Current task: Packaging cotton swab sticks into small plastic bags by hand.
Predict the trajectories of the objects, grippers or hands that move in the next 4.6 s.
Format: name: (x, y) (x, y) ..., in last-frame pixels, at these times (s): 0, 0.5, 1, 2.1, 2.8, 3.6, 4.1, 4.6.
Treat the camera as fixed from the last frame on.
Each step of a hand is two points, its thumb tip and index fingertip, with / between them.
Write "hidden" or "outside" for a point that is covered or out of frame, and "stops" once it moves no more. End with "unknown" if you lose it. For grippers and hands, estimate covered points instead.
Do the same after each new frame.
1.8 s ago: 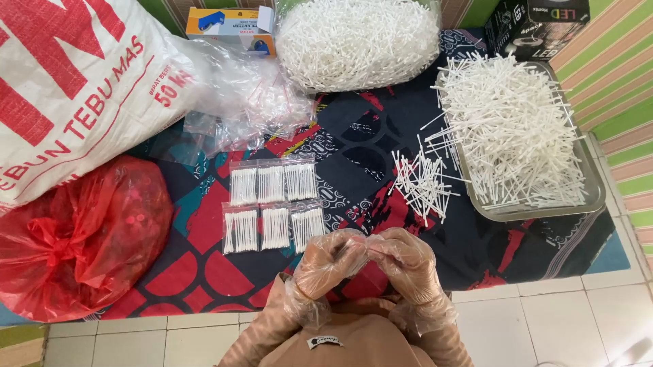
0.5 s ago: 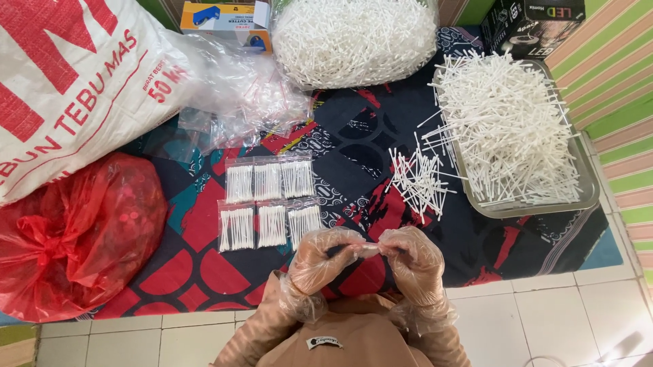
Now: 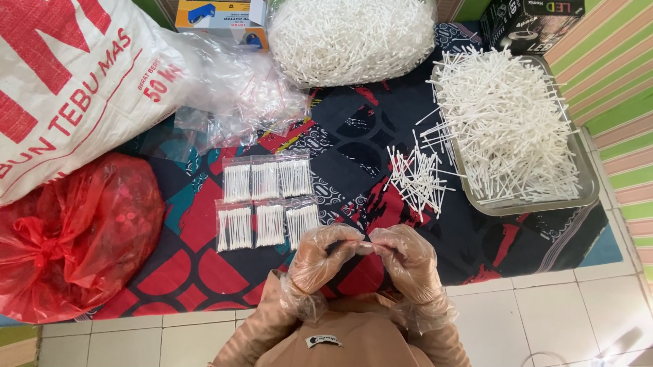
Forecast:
small clear bag of cotton swabs: (365, 248) (365, 244) (366, 244) (343, 253) (271, 194) (241, 175) (240, 173) (230, 174)
left hand: (355, 246)/(359, 239) (360, 246)/(362, 241) (370, 254)/(378, 247) (343, 249)/(355, 244) (248, 197)/(255, 181) (223, 176)/(221, 183) (218, 169)/(210, 181) (262, 183)/(253, 177)
right hand: (375, 251)/(372, 243) (372, 248)/(373, 242) (366, 256)/(362, 248) (338, 261)/(337, 253) (281, 200)/(273, 185) (240, 160)/(240, 152) (252, 143)/(245, 138) (384, 169)/(383, 157)

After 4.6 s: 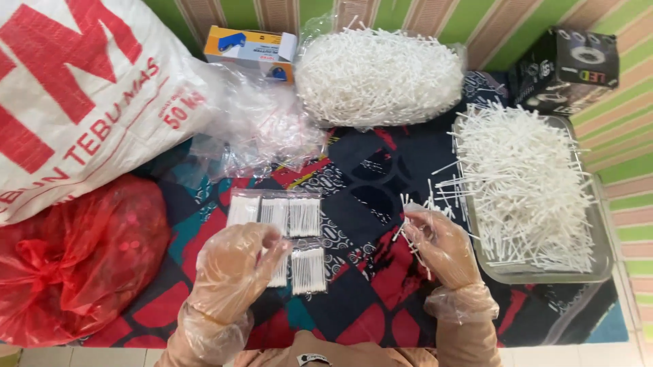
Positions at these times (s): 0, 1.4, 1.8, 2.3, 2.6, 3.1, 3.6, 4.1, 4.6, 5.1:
white cotton swab: hidden hidden hidden hidden hidden hidden hidden (434, 269) (422, 275) (409, 282)
left hand: (284, 247)/(275, 239) (402, 269)/(416, 240) (408, 274)/(419, 248) (417, 274)/(423, 255) (419, 255)/(413, 242) (407, 265)/(410, 253) (411, 271)/(413, 257) (420, 269)/(421, 251) (394, 274)/(390, 270) (399, 258)/(391, 256)
right hand: (408, 231)/(407, 216) (424, 247)/(432, 234) (421, 250)/(426, 237) (427, 248)/(428, 240) (422, 249)/(428, 242) (421, 250)/(424, 255) (437, 250)/(439, 248) (425, 273)/(424, 268) (392, 266)/(392, 260) (414, 247)/(415, 246)

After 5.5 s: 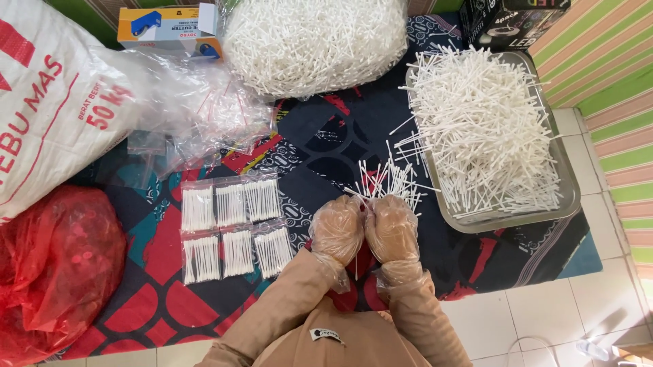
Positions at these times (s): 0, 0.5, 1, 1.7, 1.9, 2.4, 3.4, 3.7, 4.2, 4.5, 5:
white cotton swab: hidden (368, 228) (360, 254) (360, 254) (360, 254) hidden hidden hidden hidden hidden hidden
white cotton swab: hidden hidden hidden (361, 194) (363, 195) (364, 239) (365, 248) (365, 248) hidden hidden hidden
white cotton swab: hidden hidden hidden hidden hidden hidden (364, 205) (364, 206) (365, 239) (365, 245) hidden
left hand: (366, 216)/(355, 214) (369, 231)/(367, 233) (362, 225)/(354, 233) (363, 205)/(359, 203) (369, 209)/(363, 208) (363, 247)/(355, 249) (359, 216)/(346, 220) (358, 221)/(354, 221) (357, 246)/(357, 245) (358, 236)/(356, 236) (360, 222)/(362, 201)
right hand: (368, 213)/(371, 213) (370, 245)/(366, 231) (367, 242)/(367, 236) (372, 211)/(373, 205) (369, 211)/(380, 199) (365, 243)/(365, 237) (370, 209)/(371, 203) (364, 217)/(358, 212) (363, 243)/(362, 240) (370, 240)/(370, 230) (366, 211)/(373, 214)

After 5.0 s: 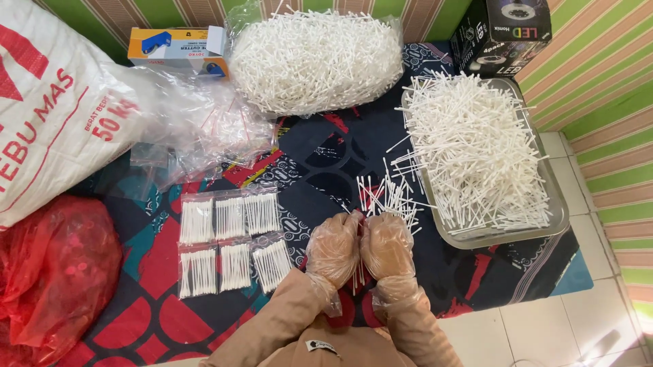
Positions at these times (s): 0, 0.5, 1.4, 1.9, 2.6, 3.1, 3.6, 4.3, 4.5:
white cotton swab: hidden hidden hidden hidden hidden hidden (372, 229) (366, 248) (359, 251)
left hand: (357, 238)/(360, 217) (364, 236)/(358, 239) (351, 242)/(346, 244) (330, 258)/(330, 261) (376, 246)/(367, 233) (367, 236)/(366, 231) (375, 248)/(374, 238) (367, 256)/(367, 256) (359, 263)/(360, 259)
right hand: (363, 227)/(370, 230) (368, 236)/(367, 234) (364, 248)/(368, 244) (356, 273)/(367, 247) (379, 231)/(383, 231) (375, 233)/(379, 235) (376, 241)/(376, 240) (367, 254)/(367, 240) (372, 256)/(367, 244)

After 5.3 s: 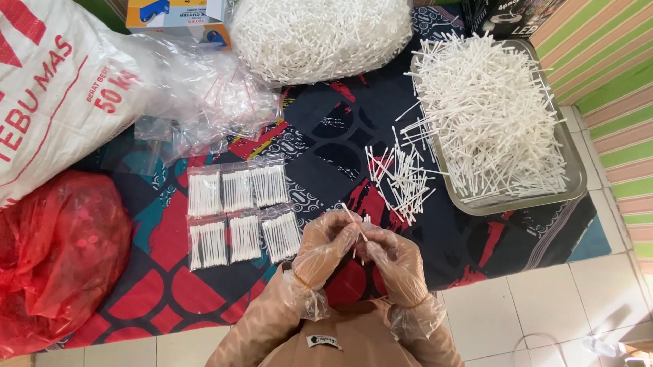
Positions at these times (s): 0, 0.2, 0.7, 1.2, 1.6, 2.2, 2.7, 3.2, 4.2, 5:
white cotton swab: hidden hidden hidden hidden hidden (405, 207) (408, 221) (380, 231) hidden hidden
left hand: (355, 232)/(359, 226) (357, 232)/(362, 226) (391, 219)/(388, 210) (412, 216)/(400, 207) (406, 214)/(395, 214) (394, 211)/(395, 217) (396, 228)/(399, 220) (367, 235)/(369, 213) (382, 210)/(386, 200) (359, 222)/(353, 217)
right hand: (369, 247)/(364, 240) (368, 245)/(363, 237) (419, 223)/(423, 224) (425, 213)/(438, 216) (429, 217)/(432, 219) (426, 223)/(424, 213) (415, 226)/(413, 226) (383, 246)/(383, 243) (380, 218)/(387, 213) (381, 222)/(375, 212)

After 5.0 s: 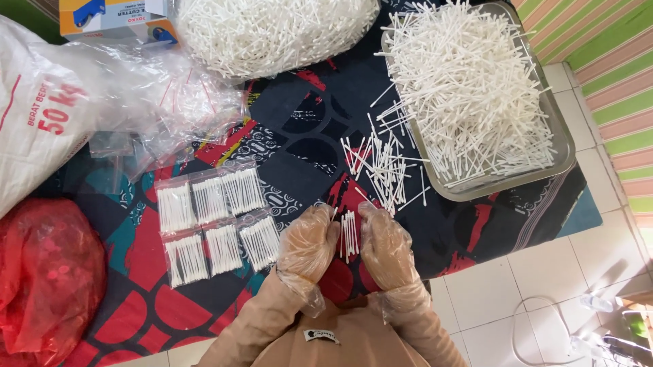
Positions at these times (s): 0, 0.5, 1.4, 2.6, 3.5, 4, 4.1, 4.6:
left hand: (340, 222)/(334, 217) (353, 216)/(345, 215) (351, 220)/(344, 225) (373, 212)/(374, 190) (348, 224)/(349, 220) (346, 225)/(330, 241) (347, 226)/(330, 242) (376, 210)/(369, 201)
right hand: (363, 220)/(356, 211) (370, 208)/(373, 208) (355, 219)/(352, 215) (379, 204)/(386, 208) (370, 212)/(364, 208) (355, 227)/(355, 222) (355, 225)/(357, 220) (379, 205)/(385, 204)

